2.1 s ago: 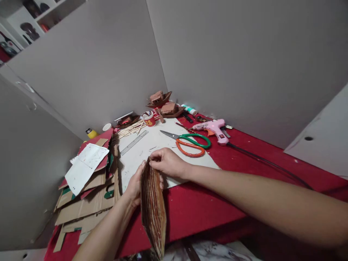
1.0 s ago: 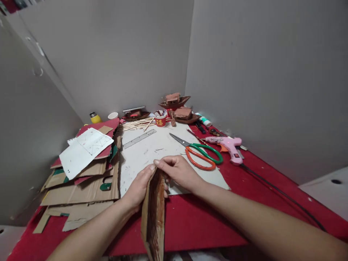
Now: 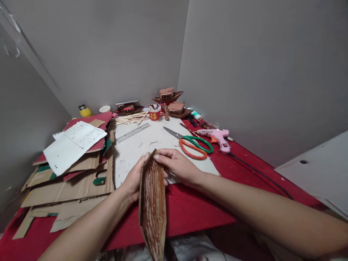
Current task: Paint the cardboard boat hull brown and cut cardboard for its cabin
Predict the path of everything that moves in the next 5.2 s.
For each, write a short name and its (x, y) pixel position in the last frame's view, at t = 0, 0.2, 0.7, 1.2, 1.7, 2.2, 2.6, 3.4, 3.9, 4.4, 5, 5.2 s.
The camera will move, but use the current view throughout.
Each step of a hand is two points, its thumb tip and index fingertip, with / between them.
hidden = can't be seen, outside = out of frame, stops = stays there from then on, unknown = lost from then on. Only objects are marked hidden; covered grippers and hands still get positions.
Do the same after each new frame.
brown cardboard boat hull: (153, 204) (157, 207) (165, 206) (162, 208) (164, 210) (162, 207) (162, 206) (163, 209) (163, 207) (167, 206) (164, 194) (161, 191)
left hand: (149, 154)/(166, 166) (152, 153)/(167, 167) (157, 156)/(157, 155) (155, 160)/(155, 159) (154, 163)/(154, 163) (154, 162)/(152, 160) (153, 161)/(151, 163) (152, 162)/(153, 166) (152, 160)/(153, 163) (155, 161)/(155, 164) (146, 144)/(153, 150) (156, 147)/(165, 154)
right hand: (151, 157)/(152, 162) (152, 157)/(154, 164) (156, 162)/(159, 168) (156, 166)/(156, 170) (156, 167)/(159, 172) (156, 164)/(157, 168) (156, 163)/(157, 169) (156, 163)/(161, 172) (156, 163)/(156, 170) (157, 160)/(149, 162) (161, 147)/(156, 146) (161, 146)/(158, 145)

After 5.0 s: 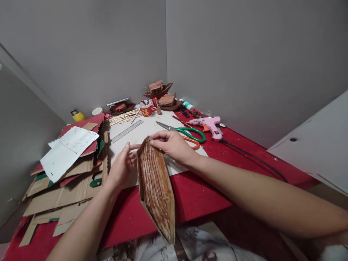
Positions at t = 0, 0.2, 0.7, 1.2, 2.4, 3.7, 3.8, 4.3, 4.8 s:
brown cardboard boat hull: (156, 188) (153, 186) (161, 189) (142, 163) (141, 140) stops
left hand: (133, 143)/(143, 147) (142, 145)/(154, 150) (143, 150)/(152, 151) (120, 140)/(129, 138) (129, 146)/(122, 136) (131, 150)/(124, 143) (129, 148)/(122, 143) (118, 144)/(113, 138) (139, 161)/(146, 157)
right hand: (150, 144)/(146, 143) (149, 142)/(147, 142) (147, 145)/(145, 144) (150, 135)/(147, 138) (158, 121)/(153, 131) (156, 125)/(155, 126) (156, 125)/(155, 125) (167, 110)/(165, 117) (151, 136)/(158, 148)

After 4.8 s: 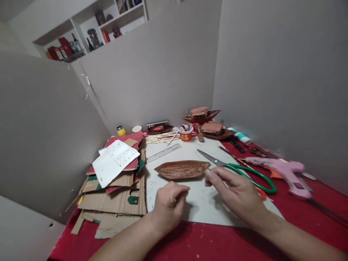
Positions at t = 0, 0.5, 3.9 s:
white paper with sketches: (115, 162) (115, 162) (73, 157)
left hand: (183, 192)/(193, 191) (183, 202)/(196, 196) (67, 194)/(56, 192)
right hand: (204, 171)/(210, 186) (199, 189)/(204, 202) unknown

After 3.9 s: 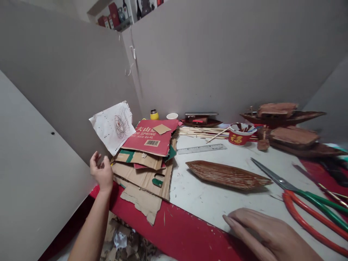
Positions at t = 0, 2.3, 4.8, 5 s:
white paper with sketches: (113, 127) (111, 124) (88, 137) (89, 137)
red printed cardboard sheet: (151, 136) (152, 133) (112, 122) (113, 123)
small cardboard square: (162, 129) (148, 135) hidden hidden
left hand: (106, 155)/(99, 151) (154, 154)/(156, 144) (101, 132)/(99, 131) (102, 134)/(100, 134)

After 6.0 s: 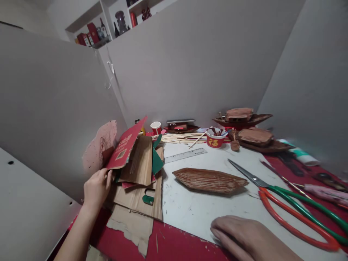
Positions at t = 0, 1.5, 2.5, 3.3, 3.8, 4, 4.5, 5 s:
white paper with sketches: (100, 147) hidden hidden hidden hidden (108, 162) stops
red printed cardboard sheet: (127, 145) hidden hidden (139, 153) (139, 153) (139, 153) (139, 153) hidden
cardboard sheet with green stripe: (137, 161) (137, 135) hidden (130, 183) hidden hidden hidden hidden
large plain creased cardboard sheet: hidden (120, 138) (111, 137) (102, 133) (171, 160) (204, 175) (221, 163) (193, 152)
left hand: (110, 172)/(110, 172) (104, 138)/(101, 140) (84, 142)/(83, 144) (58, 146)/(65, 141) (112, 155)/(116, 152) (126, 157)/(126, 151) (143, 167)/(147, 162) (146, 173)/(143, 160)
right hand: (212, 228)/(216, 240) (216, 228)/(224, 244) unknown

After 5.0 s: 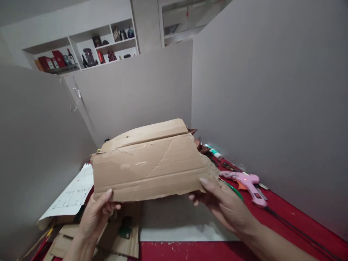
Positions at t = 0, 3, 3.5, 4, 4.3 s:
large plain creased cardboard sheet: (150, 163) (90, 178) (80, 178) (84, 180) (95, 183)
scissors with green and orange handles: (231, 188) hidden hidden (154, 238) (152, 233)
left hand: (114, 190)/(111, 179) (109, 192)/(121, 209) (108, 193)/(120, 192) (105, 198)/(121, 193) (114, 200)/(127, 196)

